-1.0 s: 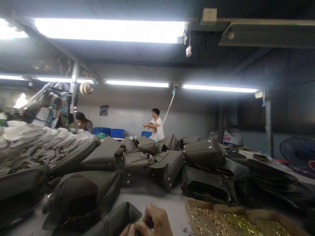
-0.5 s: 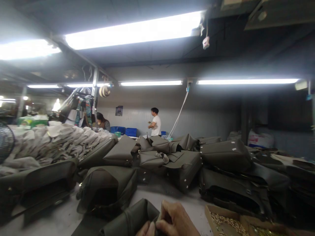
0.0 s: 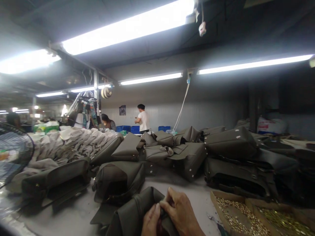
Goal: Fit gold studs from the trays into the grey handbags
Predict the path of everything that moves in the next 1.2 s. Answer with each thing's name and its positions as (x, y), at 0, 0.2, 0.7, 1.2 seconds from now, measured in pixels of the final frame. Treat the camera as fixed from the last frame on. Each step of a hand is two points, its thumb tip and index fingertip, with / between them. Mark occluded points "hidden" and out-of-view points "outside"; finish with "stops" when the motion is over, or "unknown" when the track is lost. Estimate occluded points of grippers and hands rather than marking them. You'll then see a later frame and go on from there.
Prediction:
grey leather handbag: (135, 216) outside outside outside
left hand: (162, 200)/(166, 204) (161, 202)/(164, 202) (162, 203)/(163, 210) (159, 205)/(159, 213)

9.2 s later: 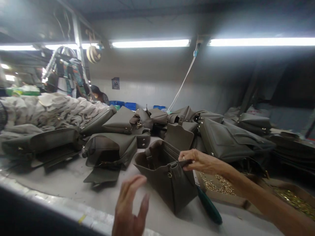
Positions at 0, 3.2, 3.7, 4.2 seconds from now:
grey leather handbag with flap: (168, 176) hidden hidden (183, 201)
left hand: (141, 186)/(141, 174) outside outside unknown

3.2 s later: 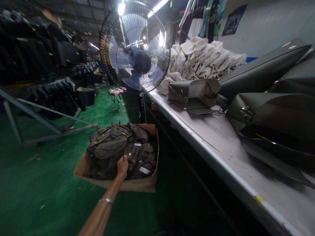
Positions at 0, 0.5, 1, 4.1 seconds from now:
olive zippered lining pouch: (132, 156) (192, 133) hidden hidden
left hand: (130, 155)/(129, 156) (180, 148)/(178, 140) unknown

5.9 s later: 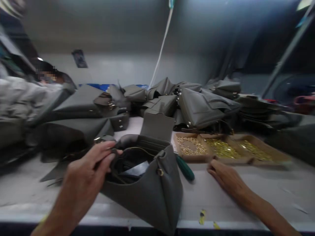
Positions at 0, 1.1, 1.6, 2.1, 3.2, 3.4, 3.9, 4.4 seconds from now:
grey leather handbag with flap: hidden (119, 187) (127, 186) (139, 187) (149, 180) (148, 178) (144, 173) (146, 170)
olive zippered lining pouch: hidden (111, 174) (112, 173) (116, 173) (118, 169) (116, 169) (113, 170) (112, 169)
right hand: (210, 169)/(212, 173) (97, 150)/(103, 156) (106, 149)/(107, 150) (115, 156)/(113, 159) (117, 154)/(116, 155) (116, 154)/(115, 156) (115, 153)/(113, 156) (115, 151)/(115, 155)

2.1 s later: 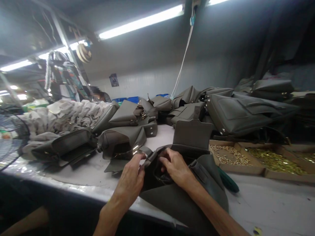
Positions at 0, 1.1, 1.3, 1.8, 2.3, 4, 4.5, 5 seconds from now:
grey leather handbag with flap: (185, 187) (193, 182) (192, 180) (188, 174) (189, 172) (178, 157) (164, 160) (148, 163)
olive zippered lining pouch: (162, 172) (164, 168) (162, 168) (160, 169) (160, 168) (165, 160) hidden hidden
left hand: (141, 165)/(147, 156) (154, 145)/(154, 151) (153, 145)/(154, 152) (152, 148)/(153, 156) (153, 148)/(152, 157) (153, 135)/(152, 130) unknown
right hand: (160, 157)/(159, 160) (162, 156)/(161, 156) (161, 156)/(160, 157) (159, 155)/(159, 157) (159, 153)/(160, 156) (267, 125)/(260, 117) unknown

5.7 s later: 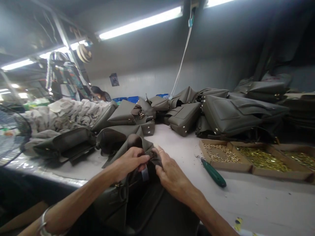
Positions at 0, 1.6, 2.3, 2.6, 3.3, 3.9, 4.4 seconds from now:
grey leather handbag with flap: (138, 197) hidden (153, 167) (154, 167) (144, 189) (144, 191) (143, 188)
small gold stud: hidden hidden hidden (210, 152) (196, 182) (192, 185) (190, 187)
right hand: (158, 167)/(154, 145) (213, 154)/(216, 155) (213, 155)/(214, 154) (211, 155)/(211, 156) (199, 183)/(196, 183) (196, 184)/(192, 184) (192, 186)/(191, 189)

